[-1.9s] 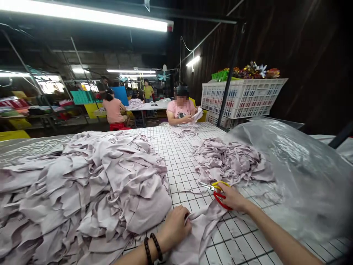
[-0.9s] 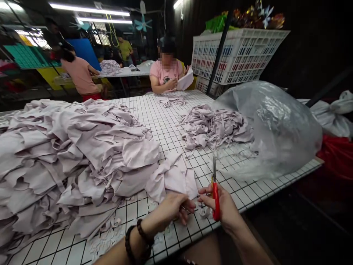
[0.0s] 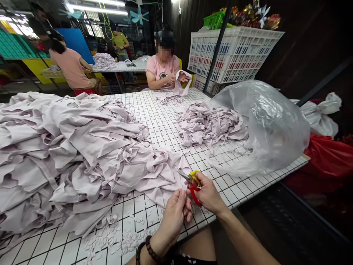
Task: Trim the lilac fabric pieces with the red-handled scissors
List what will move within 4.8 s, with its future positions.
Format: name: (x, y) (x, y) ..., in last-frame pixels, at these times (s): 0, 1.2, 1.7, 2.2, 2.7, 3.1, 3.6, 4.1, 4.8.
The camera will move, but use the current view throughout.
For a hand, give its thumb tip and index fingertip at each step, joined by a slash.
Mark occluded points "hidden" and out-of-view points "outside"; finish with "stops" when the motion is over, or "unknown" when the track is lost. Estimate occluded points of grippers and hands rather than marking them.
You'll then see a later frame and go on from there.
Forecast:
red and yellow handled scissors: (192, 184) (200, 197) (201, 200) (199, 182) (228, 173) (223, 174) (193, 179) (225, 161) (224, 201)
lilac fabric piece with straps: (168, 180) (168, 174) (168, 174) (168, 176) (185, 181) (184, 181) (176, 182) (186, 175) (176, 169)
lilac fabric piece with straps: hidden hidden hidden (142, 169) (141, 164) (133, 146) (132, 172) stops
left hand: (187, 189)/(191, 193) (180, 191)/(184, 197) (180, 192)/(185, 199) (189, 200)/(195, 200) (166, 180)/(161, 164) (122, 133)/(120, 134) (142, 146)/(141, 145) (166, 161)/(171, 165) (198, 187)/(203, 191)
right hand: (190, 187)/(191, 181) (194, 206)/(205, 201) (194, 204)/(206, 203) (188, 186)/(193, 189) (212, 176)/(221, 177) (209, 177)/(217, 178) (194, 179)/(198, 180) (212, 166)/(219, 168) (210, 200)/(210, 200)

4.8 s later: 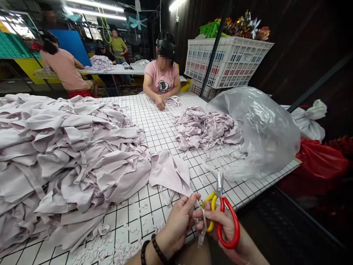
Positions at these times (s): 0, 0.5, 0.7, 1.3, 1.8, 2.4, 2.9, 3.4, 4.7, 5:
red and yellow handled scissors: (221, 208) (192, 187) (193, 194) (201, 201) (197, 203) (203, 198) (198, 153) (180, 160) (197, 194) (201, 211)
lilac fabric piece with straps: (172, 175) (165, 176) (165, 175) (164, 175) (164, 177) (164, 175) (161, 166) (187, 146) hidden hidden
left hand: (194, 193)/(200, 197) (178, 199)/(182, 203) (173, 194)/(179, 200) (177, 193)/(182, 199) (178, 195)/(183, 202) (178, 195)/(178, 193) (151, 154)/(154, 154) (147, 155)/(148, 138) (189, 187)/(197, 193) (188, 194)/(190, 199)
right hand: (207, 208)/(206, 207) (182, 190)/(185, 186) (182, 192)/(186, 189) (193, 209)/(206, 205) (189, 209)/(201, 207) (196, 200)/(208, 203) (198, 152)/(200, 154) (185, 160)/(182, 159) (200, 193)/(198, 191) (200, 214)/(197, 205)

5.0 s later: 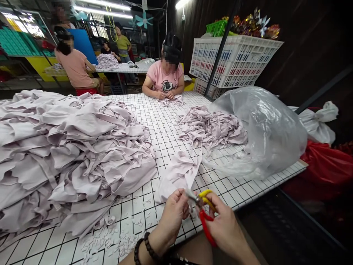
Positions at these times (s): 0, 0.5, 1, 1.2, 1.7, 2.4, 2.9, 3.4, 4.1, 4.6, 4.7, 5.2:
red and yellow handled scissors: (202, 207) (193, 188) (201, 203) (200, 203) (197, 204) (215, 182) (216, 152) (204, 174) (199, 181) (205, 187) (208, 193) (202, 207)
lilac fabric piece with straps: (178, 177) (178, 175) (174, 181) (175, 182) (174, 181) (176, 183) (177, 183) (168, 193) (170, 193) (169, 193) (169, 192) (165, 192)
left hand: (191, 190)/(192, 195) (177, 194)/(182, 199) (178, 193)/(183, 200) (179, 195)/(183, 203) (179, 196)/(182, 206) (177, 197)/(181, 206) (154, 189)/(150, 202) (186, 205)/(184, 203) (181, 197)/(184, 201) (178, 195)/(183, 199) (178, 194)/(182, 200) (181, 198)/(184, 206)
right hand: (201, 209)/(199, 200) (182, 189)/(186, 183) (194, 211)/(207, 207) (191, 213)/(201, 204) (188, 213)/(199, 208) (202, 191)/(210, 192) (201, 157)/(208, 160) (191, 172)/(195, 176) (187, 189)/(191, 180) (193, 195)/(201, 192) (197, 203)/(208, 199) (194, 219)/(209, 211)

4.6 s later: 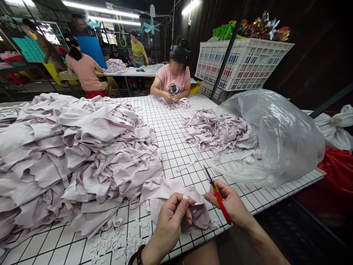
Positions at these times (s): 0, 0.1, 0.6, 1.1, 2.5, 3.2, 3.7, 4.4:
red and yellow handled scissors: (216, 193) (219, 199) (213, 214) (211, 215) (196, 155) (216, 205) (199, 190) (195, 188)
lilac fabric piece with straps: (176, 197) (177, 197) (173, 196) (171, 196) (211, 131) hidden hidden hidden
lilac fabric piece with straps: hidden hidden hidden hidden (100, 131) (196, 170) (188, 179) (188, 184)
left hand: (188, 200)/(193, 205) (188, 200)/(192, 205) (191, 203)/(194, 212) (191, 204)/(194, 214) (105, 113)/(102, 118) (199, 188)/(202, 194) (185, 192)/(187, 195) (190, 201)/(192, 212)
right hand: (203, 201)/(212, 199) (208, 210)/(219, 206) (205, 227)/(220, 219) (206, 224)/(219, 220) (197, 155)/(197, 154) (202, 201)/(208, 205) (192, 188)/(193, 186) (192, 191)/(192, 187)

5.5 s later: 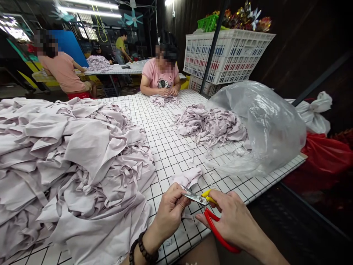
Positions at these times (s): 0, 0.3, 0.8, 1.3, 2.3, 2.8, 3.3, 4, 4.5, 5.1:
red and yellow handled scissors: (207, 207) (207, 208) (207, 210) (207, 164) (220, 199) (187, 190) (190, 192) (196, 204) (197, 205) (206, 195)
lilac fabric piece with straps: (186, 180) (186, 180) (186, 181) (181, 185) (168, 191) (162, 200) (158, 194) (158, 193) (158, 191) (161, 195)
left hand: (189, 195)/(194, 202) (190, 195)/(193, 205) (188, 195)/(192, 205) (164, 179)/(168, 189) (196, 194)/(199, 198) (184, 203)/(187, 203) (167, 198)/(174, 203) (176, 198)/(181, 206) (176, 198)/(180, 207) (146, 192)/(151, 183)
right hand: (199, 216)/(212, 210) (202, 213)/(213, 213) (204, 210)/(217, 213) (204, 166)/(204, 165) (210, 199)/(212, 203) (182, 194)/(184, 187) (181, 200)/(187, 197) (189, 213)/(199, 206) (190, 210)/(204, 209) (197, 197)/(210, 203)

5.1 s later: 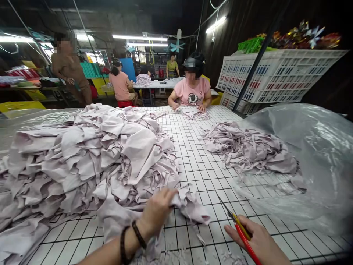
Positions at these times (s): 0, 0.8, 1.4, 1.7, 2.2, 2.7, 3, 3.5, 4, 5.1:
red and yellow handled scissors: (237, 225) (223, 161) (228, 138) (230, 130) (207, 223) (211, 182) (235, 188) (199, 238) (222, 206) (212, 203)
lilac fabric piece with straps: (189, 205) (228, 145) (231, 134) (223, 133) (214, 140) stops
lilac fabric piece with straps: hidden hidden hidden hidden (190, 203) (193, 207) (200, 206) (199, 199) (199, 209) (191, 207)
left hand: (172, 198)/(178, 190) (189, 199)/(192, 190) (184, 199)/(182, 198) unknown
right hand: (226, 222)/(243, 236) (222, 159)/(225, 160) (232, 139)/(231, 137) (230, 134)/(230, 131) (211, 227)/(210, 223) (211, 187)/(209, 182) (226, 189)/(228, 184) (212, 224)/(207, 229) (214, 215)/(215, 204) (200, 200)/(206, 199)

